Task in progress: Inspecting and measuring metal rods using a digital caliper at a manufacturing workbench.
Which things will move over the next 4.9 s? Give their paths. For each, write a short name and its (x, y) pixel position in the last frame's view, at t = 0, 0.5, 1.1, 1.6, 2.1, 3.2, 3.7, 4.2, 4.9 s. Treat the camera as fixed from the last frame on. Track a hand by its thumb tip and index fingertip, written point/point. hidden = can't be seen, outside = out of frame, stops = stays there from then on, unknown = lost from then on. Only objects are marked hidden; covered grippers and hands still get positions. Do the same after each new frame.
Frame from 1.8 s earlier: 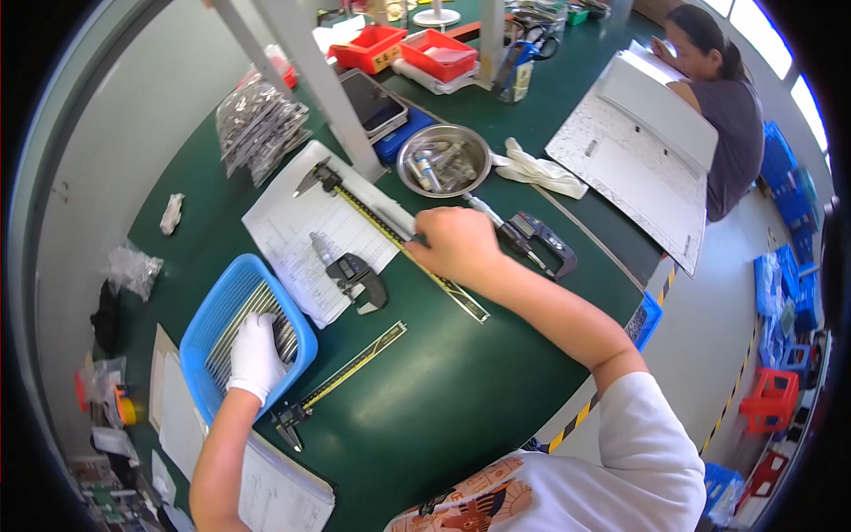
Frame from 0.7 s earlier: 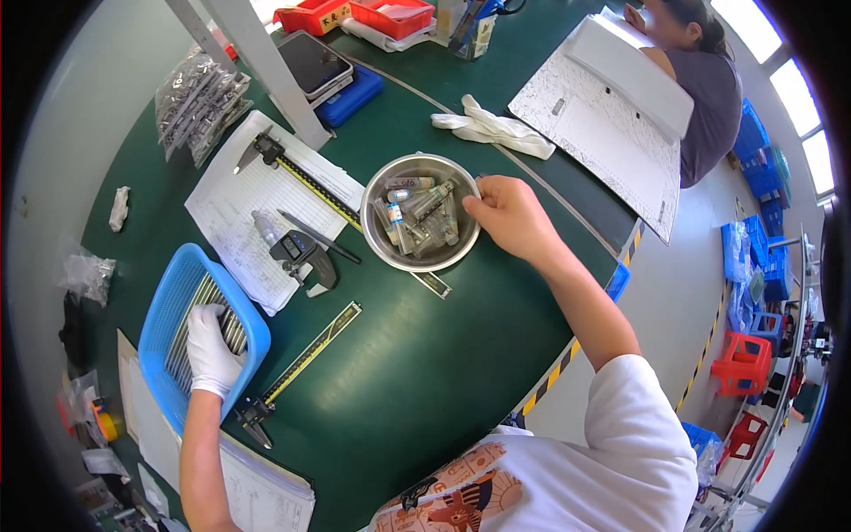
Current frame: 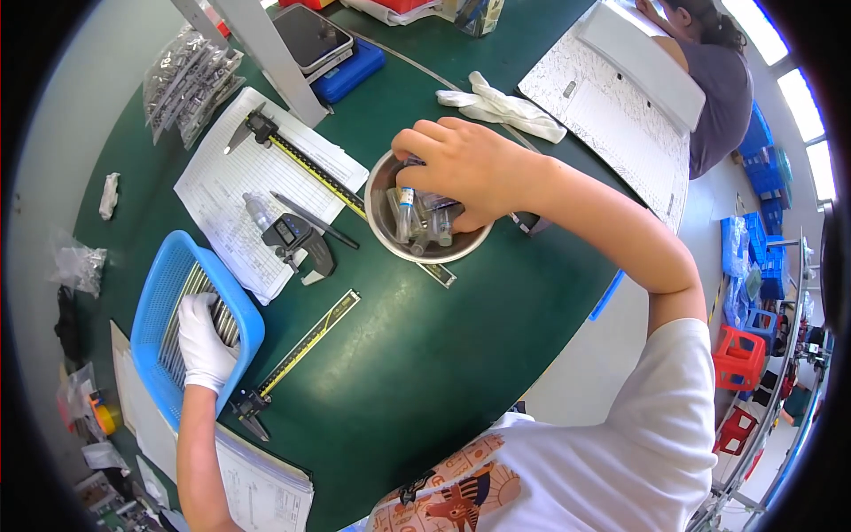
steel bowl of small gauge tubes: (427, 213) (424, 197) (412, 195) (416, 207) stops
bundle of metal rods: hidden hidden hidden (246, 290) (226, 296) (155, 453) hidden hidden (208, 371)
left hand: (234, 327)/(210, 298) (235, 322)/(210, 296) (235, 327)/(222, 295) (236, 313)/(237, 297) (240, 308)/(235, 289) (86, 421)/(105, 428) (301, 421)/(255, 356) (335, 344)/(285, 309) (267, 389)/(256, 395)
right hand: (454, 210)/(402, 184) (458, 211)/(445, 204) (452, 204)/(458, 196) (452, 194)/(463, 162) (470, 192)/(479, 167) (441, 334)/(425, 331) (288, 283)/(267, 276) (274, 350)/(242, 354) (305, 313)/(288, 311)

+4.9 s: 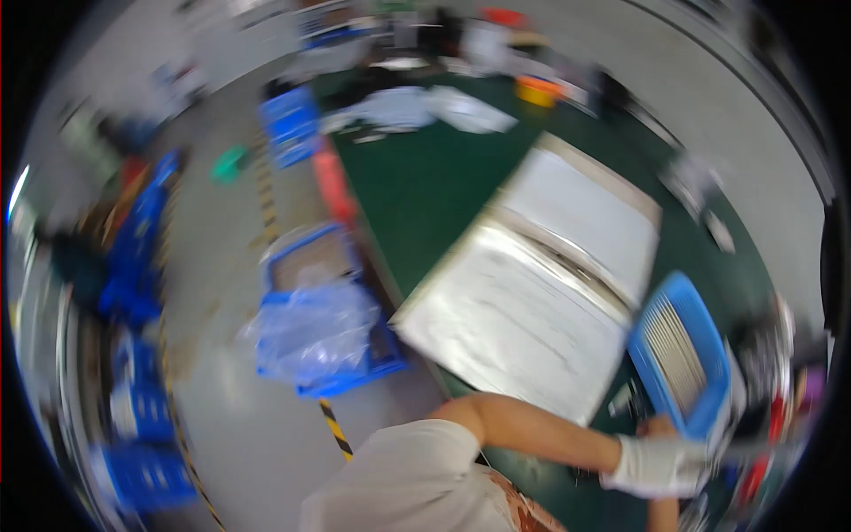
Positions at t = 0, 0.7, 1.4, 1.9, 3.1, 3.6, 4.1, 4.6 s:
bundle of metal rods: (718, 455) (656, 481) (662, 471) (660, 485) (579, 422) (545, 405) (547, 413) (544, 412)
slim thread plug gauge: hidden (724, 506) (737, 492) (716, 485) (638, 480) (589, 459) (587, 469) (580, 467)
left hand: (673, 461)/(668, 447) (663, 499)/(665, 487) (670, 493)/(664, 482) (671, 502)/(670, 486) (598, 461)/(607, 451) (556, 426)/(564, 424) (557, 431)/(564, 427) (545, 426)/(563, 427)
right hand: (633, 439)/(639, 427) (711, 506)/(723, 487) (736, 501)/(742, 481) (714, 507)/(726, 484) (630, 492)/(648, 483) (580, 463)/(592, 469) (577, 475)/(595, 474) (573, 475)/(590, 476)

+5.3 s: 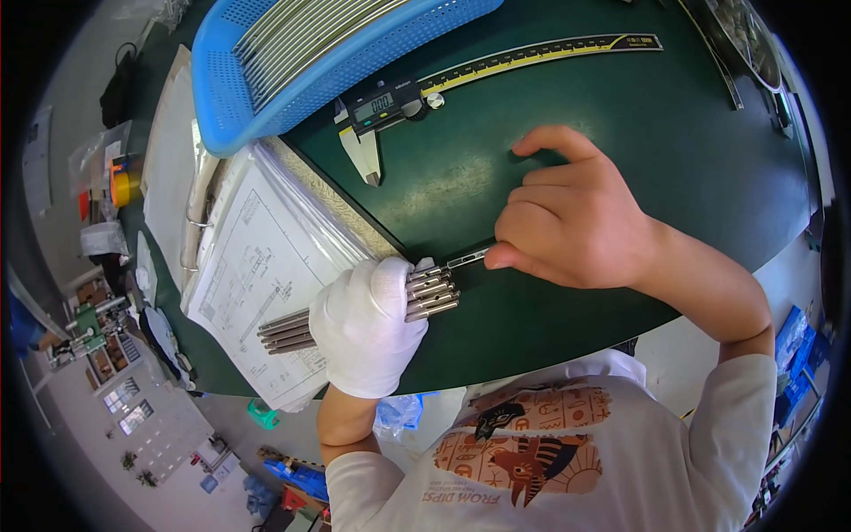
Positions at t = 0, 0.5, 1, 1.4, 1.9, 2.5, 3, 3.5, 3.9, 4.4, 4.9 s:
bundle of metal rods: (359, 313) (359, 312) (359, 313) (360, 313) (358, 313) (360, 312) (361, 313) (364, 311) (364, 279) (346, 246) (350, 257)
slim thread plug gauge: (477, 255) (478, 255) (478, 251) (480, 253) (478, 252) (476, 252) (505, 303) (505, 303) (505, 303) (505, 303) (498, 293)
left hand: (423, 265)/(400, 270) (411, 278)/(400, 271) (422, 266)/(401, 270) (422, 268)/(401, 271) (412, 272)/(398, 268) (417, 270)/(401, 269) (419, 273)/(404, 270) (419, 266)/(403, 265) (410, 232)/(396, 218) (407, 206)/(393, 196) (414, 220)/(402, 210)
right hand: (490, 266)/(518, 234) (488, 270)/(510, 229) (491, 263)/(508, 239) (479, 264)/(480, 240) (478, 267)/(479, 241) (475, 263)/(474, 239) (487, 264)/(486, 250) (531, 271)/(519, 259) (531, 226)/(521, 223) (515, 362)/(496, 357) (494, 390)/(494, 387)

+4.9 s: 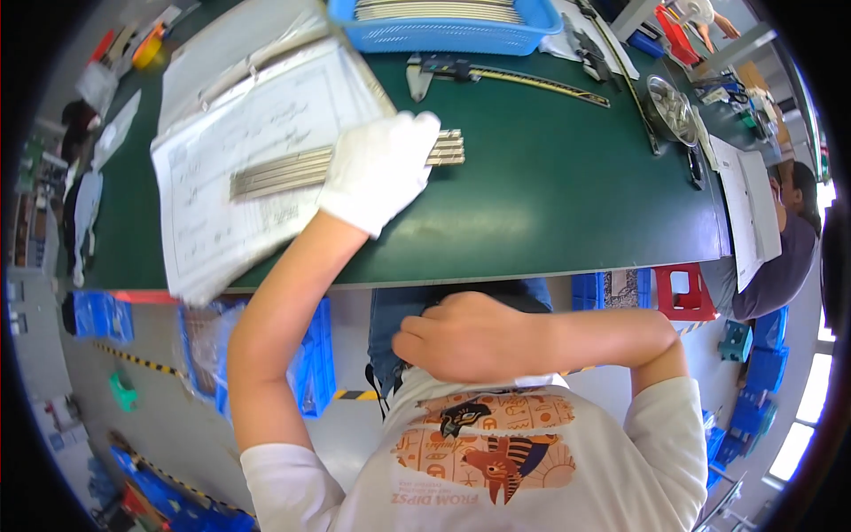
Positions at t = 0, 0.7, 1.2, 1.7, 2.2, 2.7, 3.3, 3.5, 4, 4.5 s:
bundle of metal rods: (348, 162) (347, 191) (348, 199) (378, 194) (344, 195) stops
slim thread plug gauge: (449, 257) (468, 180) (455, 181) (439, 174) (471, 186) (480, 183) (486, 176) (479, 182) (480, 179) (474, 185)
left hand: (418, 152)/(414, 140) (394, 194)/(397, 172) (385, 194)/(377, 185) (384, 186)/(369, 182) (388, 200)/(396, 173) (392, 203)/(402, 171) stops
right hand: (432, 346)/(434, 339) (476, 190)/(475, 165) (446, 187)/(470, 184) (433, 189)/(448, 171) (463, 199)/(472, 175) (486, 192)/(495, 173) (490, 183)/(513, 170) (489, 193)/(510, 171) (486, 191)/(509, 169) (474, 200)/(484, 173)

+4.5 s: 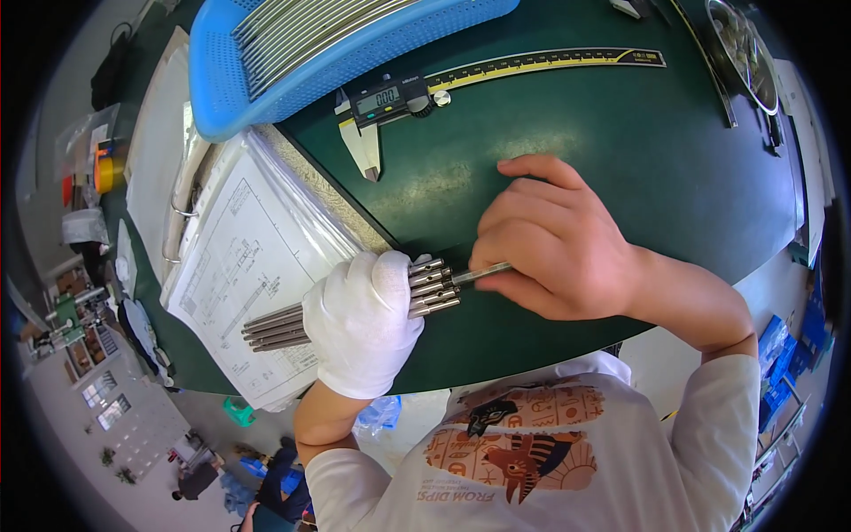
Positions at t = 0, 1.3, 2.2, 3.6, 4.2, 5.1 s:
slim thread plug gauge: (484, 271) (503, 315) (503, 265) (497, 285) (485, 278) (503, 276)
right hand: (487, 287)/(492, 256) (485, 292)/(484, 265) (503, 279)/(501, 256) (484, 298)/(492, 266) (481, 297)/(508, 268) (505, 288)/(525, 255)

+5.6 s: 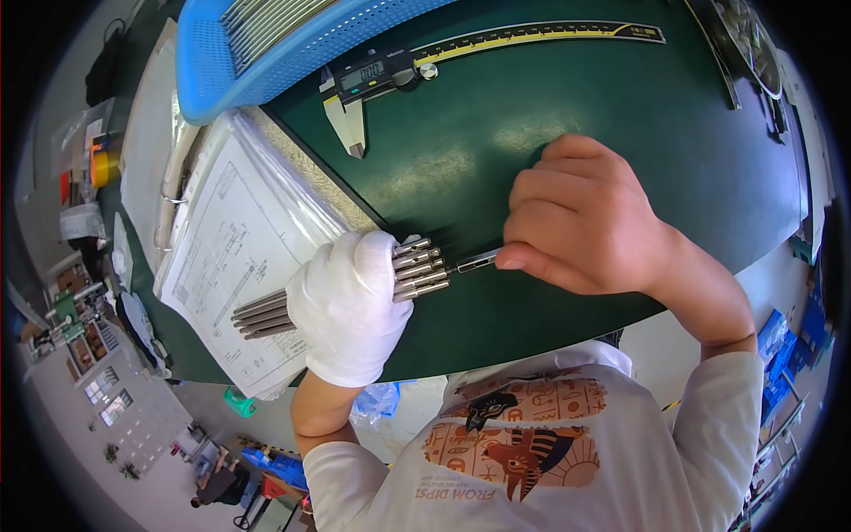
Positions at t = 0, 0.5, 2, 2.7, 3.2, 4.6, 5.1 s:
right hand: (509, 269)/(523, 237) (506, 275)/(523, 235) (497, 276)/(519, 240) (492, 280)/(512, 239) (483, 283)/(500, 251) (472, 282)/(478, 258) (486, 277)/(486, 259)

